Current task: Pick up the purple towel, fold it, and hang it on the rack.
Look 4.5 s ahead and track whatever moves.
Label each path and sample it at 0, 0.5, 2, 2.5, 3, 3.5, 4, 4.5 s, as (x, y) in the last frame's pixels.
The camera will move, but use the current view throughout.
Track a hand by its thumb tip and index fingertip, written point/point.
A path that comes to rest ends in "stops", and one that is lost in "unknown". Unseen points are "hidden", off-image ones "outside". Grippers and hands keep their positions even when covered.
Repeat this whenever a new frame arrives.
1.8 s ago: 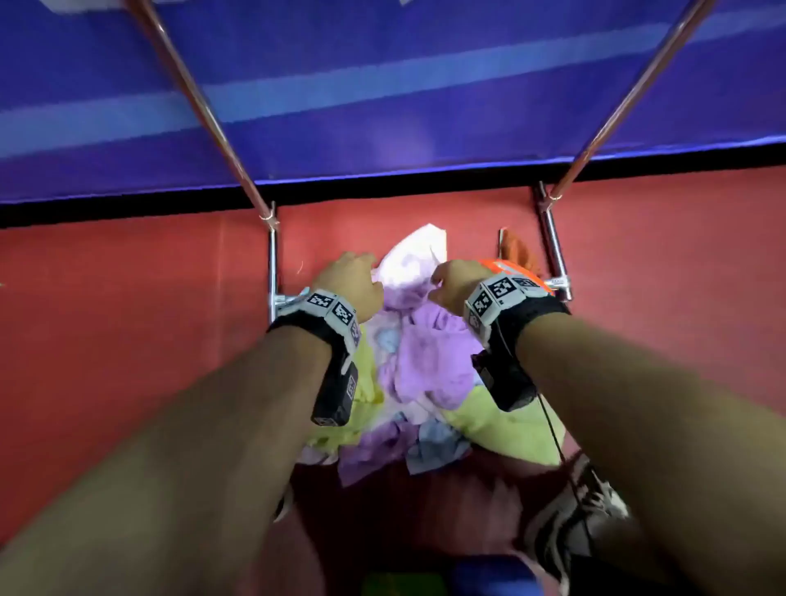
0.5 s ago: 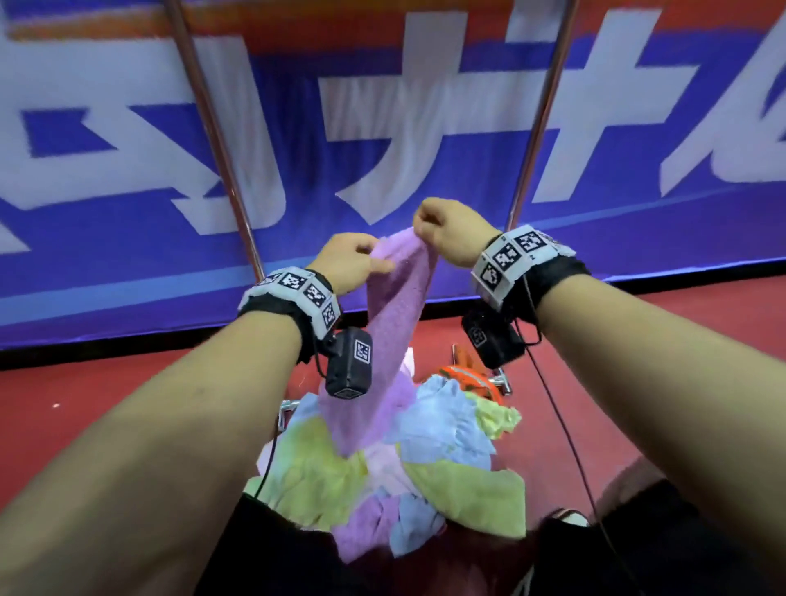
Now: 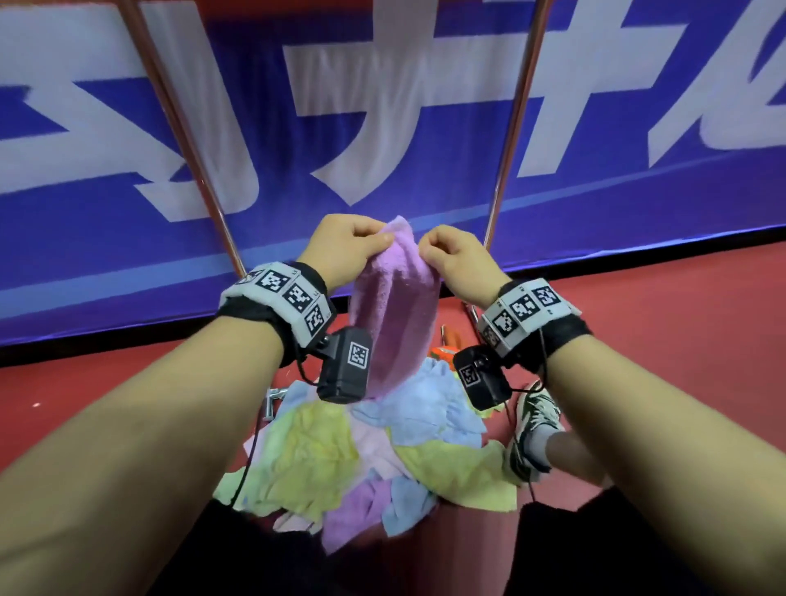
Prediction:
purple towel: (397, 307) (387, 325) (367, 338) (370, 324) (370, 324) (366, 334) stops
left hand: (388, 237)/(396, 236) (383, 269)/(375, 260) (350, 313)/(345, 296) (342, 334)/(348, 310) (338, 309)/(338, 302) (353, 316)/(356, 290) (353, 310)/(355, 296) (355, 304)/(355, 294)
right hand: (423, 250)/(426, 258) (384, 267)/(385, 270) (359, 318)/(361, 320) (381, 282)/(384, 288) (381, 284)/(381, 287) (365, 299)/(367, 299) (363, 300)/(366, 300) (364, 305)/(359, 301)

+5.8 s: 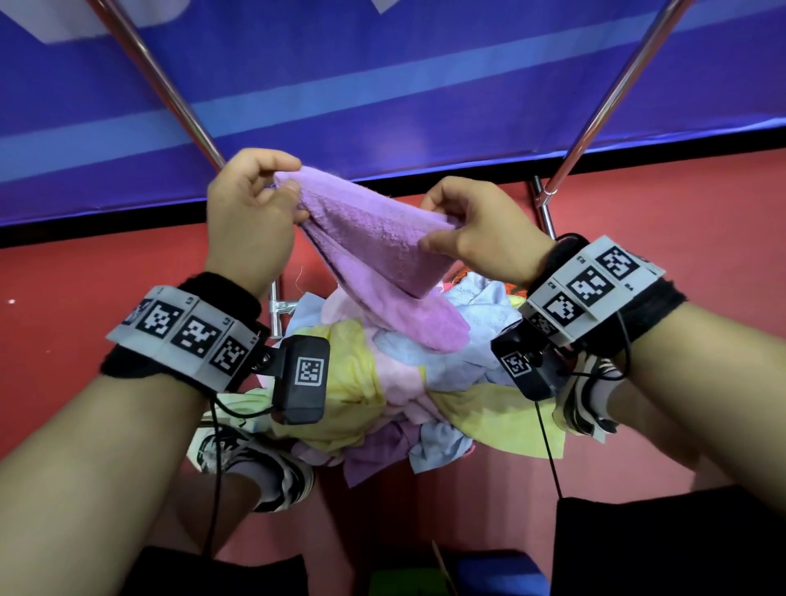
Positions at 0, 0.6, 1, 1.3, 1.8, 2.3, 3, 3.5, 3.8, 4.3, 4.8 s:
purple towel: (383, 261) (425, 204) hidden hidden hidden hidden hidden hidden hidden hidden hidden
left hand: (289, 187)/(298, 167) (235, 11)/outside unknown
right hand: (419, 245)/(423, 221) (583, 76)/(586, 44) unknown

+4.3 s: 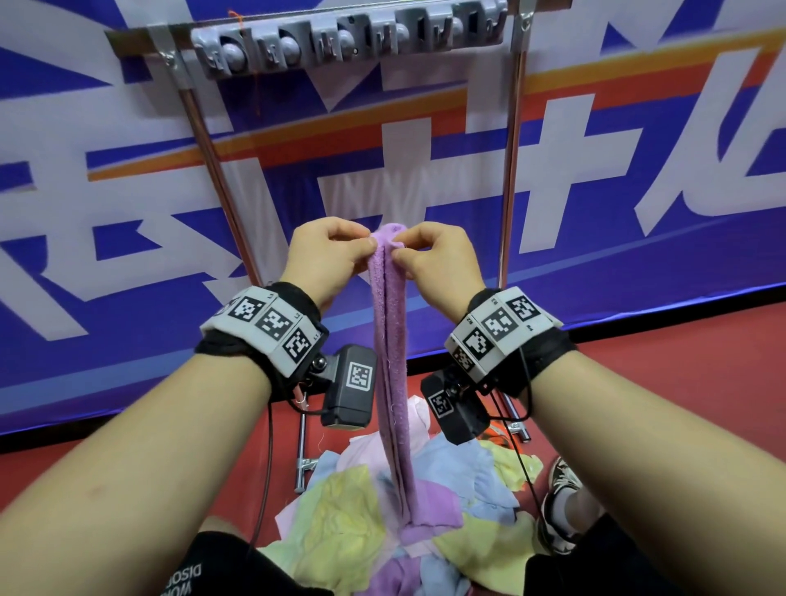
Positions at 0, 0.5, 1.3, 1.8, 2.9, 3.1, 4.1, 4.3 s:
purple towel: (393, 381) (399, 373) (405, 360) (387, 365) (380, 285) (388, 286) (375, 275) (376, 271)
left hand: (373, 246)/(371, 237) (382, 242)/(384, 226) (375, 194)/(376, 175) (380, 156)/(364, 117) (346, 123)/(319, 64) (347, 140)/(336, 68) (342, 151)/(356, 101) (337, 143)/(350, 96)
right hand: (394, 248)/(387, 247) (397, 236)/(390, 234) (388, 184)/(377, 177) (397, 175)/(360, 145) (378, 104)/(388, 64) (385, 105)/(404, 69) (382, 139)/(408, 134) (385, 192)/(381, 188)

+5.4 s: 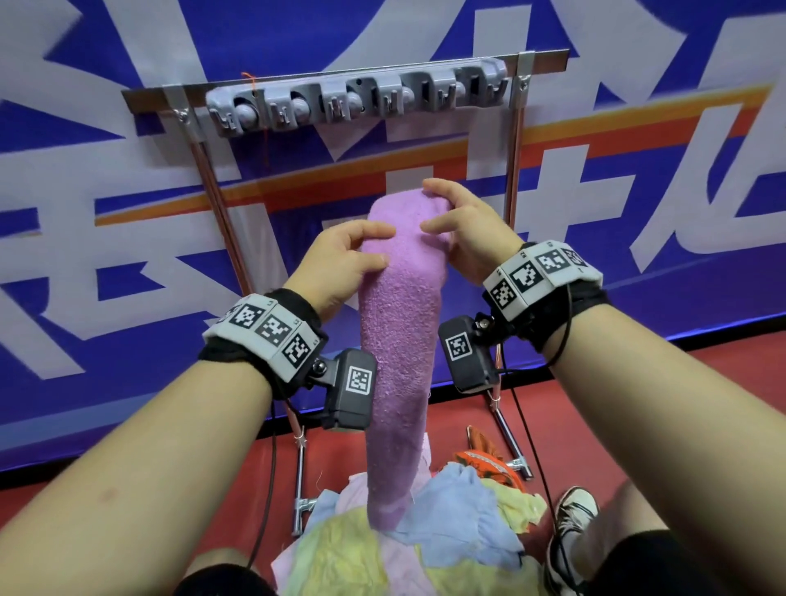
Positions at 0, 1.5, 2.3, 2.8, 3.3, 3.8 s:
purple towel: (400, 338) (393, 343) (371, 335) (402, 341) (380, 314) (372, 336)
left hand: (385, 266)/(397, 237) (380, 279)/(394, 248) (350, 250)/(367, 211) (371, 267)/(367, 220) (367, 247)/(377, 209) (352, 256)/(368, 221)
right hand: (424, 231)/(416, 186) (427, 226)/(419, 194) (392, 281)/(365, 258) (411, 244)/(397, 212) (415, 245)/(412, 204) (396, 245)/(393, 225)

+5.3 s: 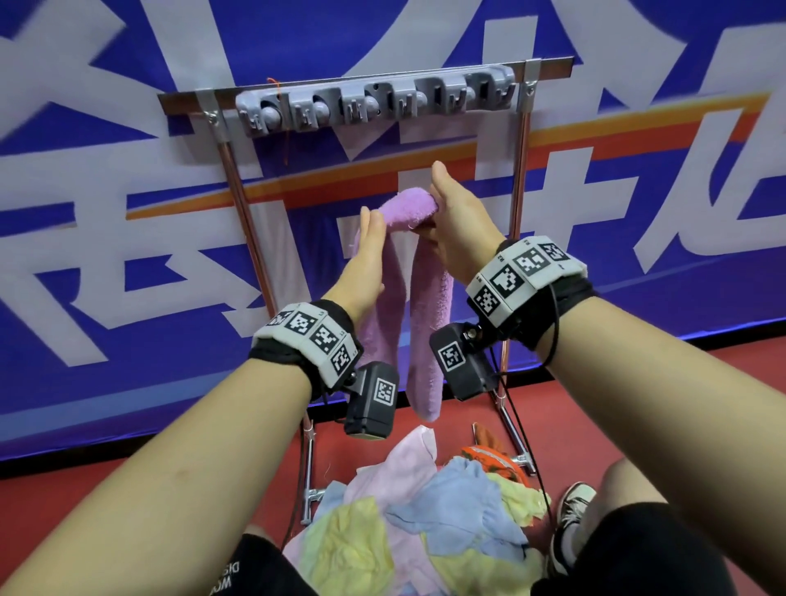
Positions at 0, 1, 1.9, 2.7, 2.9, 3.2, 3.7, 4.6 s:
purple towel: (411, 276) (406, 273) (411, 264) (323, 213) (291, 193) (262, 163) (239, 113) (269, 194)
left hand: (374, 196)/(368, 206) (359, 196)/(388, 224) (382, 174)/(380, 183) (279, 168)/(295, 169) (253, 169)/(267, 161) (211, 130)/(231, 129) (188, 60)/(208, 74) (234, 124)/(253, 141)
right hand: (428, 166)/(398, 205) (405, 166)/(387, 210) (398, 139)/(387, 180) (339, 175)/(333, 188) (287, 156)/(294, 175) (284, 138)/(298, 141) (253, 80)/(249, 91) (271, 136)/(278, 154)

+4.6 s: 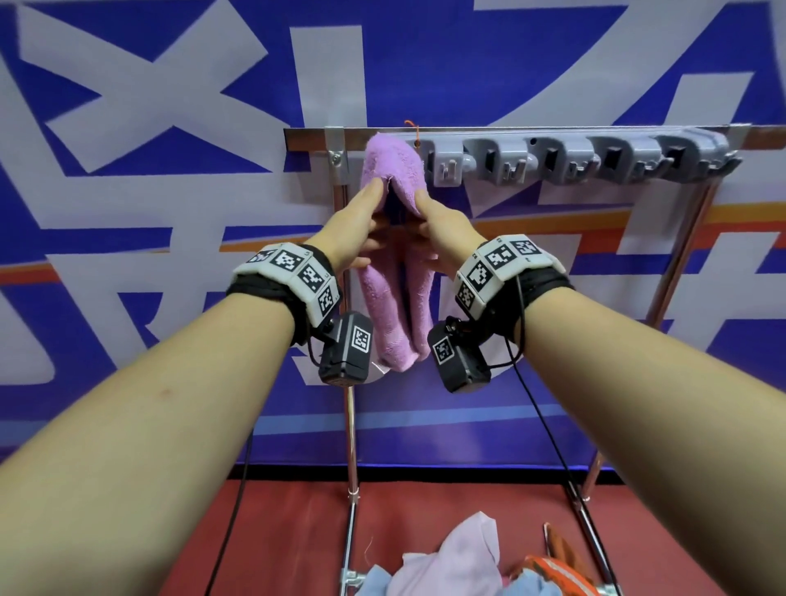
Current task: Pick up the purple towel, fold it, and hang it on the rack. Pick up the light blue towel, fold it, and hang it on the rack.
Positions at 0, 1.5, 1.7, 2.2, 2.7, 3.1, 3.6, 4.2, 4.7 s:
purple towel: (395, 258) (541, 441) stops
light blue towel: (531, 585) (531, 585) (531, 585) (531, 585) (531, 585) outside outside outside (503, 594)
left hand: (377, 176)/(383, 193) (500, 470)/(482, 433) (484, 503)/(468, 473) (461, 587)/(451, 565) outside outside (495, 568)/(499, 545) (553, 486)/(564, 496) (460, 466)/(461, 465)
right hand: (414, 193)/(408, 209) (553, 472)/(545, 458) (532, 506)/(527, 496) (511, 583)/(506, 574) outside outside outside/(519, 572) (568, 543)/(552, 535) (571, 550)/(564, 550)

